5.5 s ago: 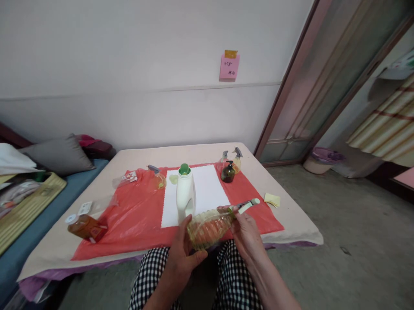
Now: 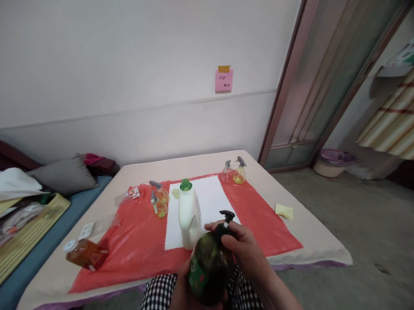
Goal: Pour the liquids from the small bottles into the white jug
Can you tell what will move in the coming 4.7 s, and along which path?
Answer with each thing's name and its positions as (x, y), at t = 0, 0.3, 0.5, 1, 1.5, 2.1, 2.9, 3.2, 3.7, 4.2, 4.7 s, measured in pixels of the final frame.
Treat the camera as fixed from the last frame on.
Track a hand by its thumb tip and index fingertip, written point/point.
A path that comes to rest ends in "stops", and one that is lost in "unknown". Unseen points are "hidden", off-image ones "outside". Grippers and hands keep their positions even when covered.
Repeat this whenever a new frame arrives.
dark green round bottle: (210, 267) (212, 271) (192, 253) (170, 200) (175, 189) (183, 172) (168, 190) (168, 191) (184, 171) (179, 175) (174, 227)
black pump head with tube: (224, 225) (241, 213) (271, 198) (250, 214) (250, 219) (254, 220) (246, 219) (244, 220) (250, 221) (251, 223) (240, 219)
left hand: (194, 256)/(220, 268) (200, 255)/(226, 277) (179, 243)/(201, 253) (167, 200)/(160, 198) (181, 193)/(164, 177) (188, 169)/(179, 161) (170, 190)/(155, 180) (173, 192)/(155, 182) (191, 169)/(181, 160) (183, 174)/(170, 159) (163, 226)/(167, 219)
right hand: (220, 236)/(211, 228) (239, 217)/(228, 213) (269, 196)/(260, 190) (249, 213)/(245, 210) (247, 218)/(242, 216) (249, 220)/(245, 215) (241, 220)/(241, 214) (239, 222)/(240, 215) (244, 223)/(244, 215) (245, 224)/(245, 217) (234, 221)/(236, 214)

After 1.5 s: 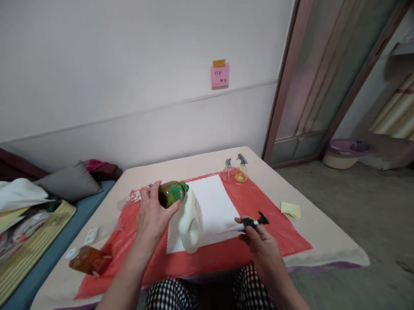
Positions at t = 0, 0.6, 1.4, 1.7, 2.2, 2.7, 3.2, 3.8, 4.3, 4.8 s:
dark green round bottle: (171, 194) (178, 176) (164, 195) (163, 196) (179, 175) (174, 179) (171, 233) (193, 251) (201, 256) (205, 267)
black pump head with tube: (250, 223) (254, 224) (245, 224) (243, 225) (249, 226) (250, 228) (237, 225) (218, 238) (225, 241) (227, 236)
left hand: (176, 198)/(159, 182) (183, 173)/(174, 165) (165, 195)/(151, 186) (168, 197)/(150, 187) (186, 173)/(176, 163) (178, 178)/(164, 163) (159, 233)/(164, 225) (178, 246)/(187, 233) (184, 245)/(196, 241) (211, 288)/(184, 260)
right hand: (246, 223)/(242, 220) (248, 225)/(245, 218) (239, 226)/(240, 217) (237, 227)/(239, 219) (242, 228)/(243, 219) (244, 230)/(244, 221) (231, 227)/(234, 218) (212, 246)/(212, 232) (220, 250)/(218, 234) (225, 237)/(221, 233)

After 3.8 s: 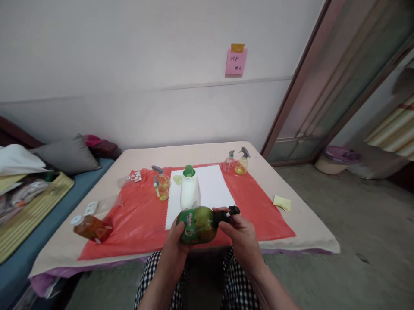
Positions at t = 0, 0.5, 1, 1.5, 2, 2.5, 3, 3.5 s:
dark green round bottle: (197, 226) (204, 230) (208, 240) (208, 240) (212, 238) (213, 246) (195, 246) (153, 211)
black pump head with tube: (224, 215) (230, 219) (232, 215) (236, 218) (235, 218) (235, 220) (200, 226) (147, 203)
left hand: (185, 220)/(192, 210) (189, 220)/(199, 218) (212, 256)/(188, 233) (195, 240)/(200, 220) (197, 248)/(189, 224) (210, 264)/(197, 226) (204, 256)/(188, 229) (161, 213)/(146, 207)
right hand: (218, 221)/(217, 210) (225, 225)/(223, 212) (230, 215)/(225, 212) (237, 219)/(232, 212) (232, 217)/(228, 213) (231, 222)/(228, 216) (201, 249)/(202, 222) (226, 235)/(225, 223)

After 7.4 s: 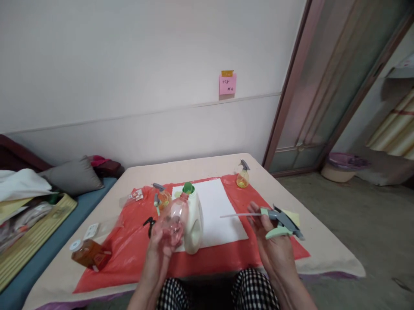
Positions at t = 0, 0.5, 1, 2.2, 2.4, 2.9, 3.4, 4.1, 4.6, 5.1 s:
clear pink bottle: (174, 220) (172, 198) (176, 180) (174, 218) (182, 231) (186, 237) (194, 242) (199, 251) (206, 252) (212, 253)
grey and mint spray head: (281, 222) (278, 225) (282, 227) (277, 222) (272, 221) (269, 224) (251, 227) (245, 232) (254, 235) (256, 229)
left hand: (166, 224)/(167, 216) (179, 203)/(160, 191) (187, 180)/(166, 164) (170, 222)/(161, 215) (173, 238)/(171, 227) (175, 245)/(174, 230) (180, 250)/(179, 232) (199, 271)/(180, 235) unknown
right hand: (261, 212)/(262, 210) (258, 217)/(255, 215) (258, 220)/(258, 214) (254, 213)/(254, 212) (249, 211)/(252, 208) (249, 213)/(251, 211) (233, 224)/(235, 214) (227, 233)/(228, 224) (237, 240)/(230, 225) (238, 230)/(237, 223)

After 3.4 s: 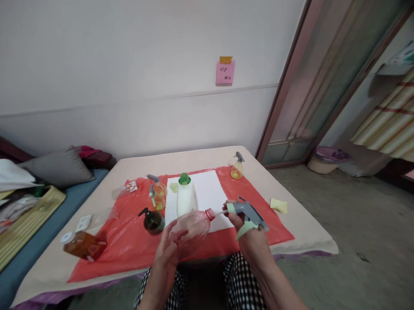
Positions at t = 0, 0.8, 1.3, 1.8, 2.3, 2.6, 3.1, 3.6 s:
clear pink bottle: (190, 231) (195, 238) (201, 239) (208, 240) (212, 244) (211, 250) (208, 257) (180, 269)
grey and mint spray head: (248, 214) (242, 220) (251, 222) (252, 216) (255, 218) (252, 223) (250, 232) (177, 251)
left hand: (177, 239)/(175, 221) (196, 257)/(176, 224) unknown
right hand: (229, 212)/(231, 203) (223, 221)/(224, 213) (233, 227)/(227, 214) (234, 218)/(233, 211) (235, 220)/(235, 214) (232, 225)/(233, 219) (224, 235)/(225, 227) (199, 262)/(198, 231)

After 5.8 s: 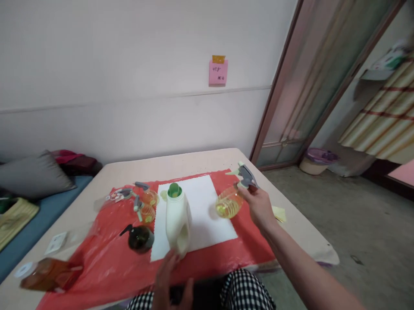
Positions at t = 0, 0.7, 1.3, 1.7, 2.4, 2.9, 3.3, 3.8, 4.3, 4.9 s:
yellow ribbed bottle: (230, 202) outside outside (181, 293) (150, 210) (156, 197) (167, 174) (158, 182) (146, 241) (155, 262)
grey and pale yellow spray head: (246, 176) (229, 281) (230, 255) (281, 221) (265, 225) (267, 226) (272, 230) (273, 230) (234, 199) (234, 215)
left hand: (185, 272)/(171, 248) outside/(210, 302) outside/(168, 289) (169, 278)/(184, 281) (151, 212)/(138, 200) (161, 198)/(143, 179) (172, 171)/(160, 157) (160, 179)/(146, 166) (129, 253)/(127, 250) (138, 267)/(146, 255)
right hand: (238, 186)/(237, 183) (228, 298)/(211, 277) (221, 264)/(211, 250) (266, 225)/(249, 214) (254, 230)/(245, 225) (256, 232)/(246, 228) (261, 236)/(249, 230) (257, 231)/(249, 227) (212, 200)/(211, 191) (219, 219)/(215, 214)

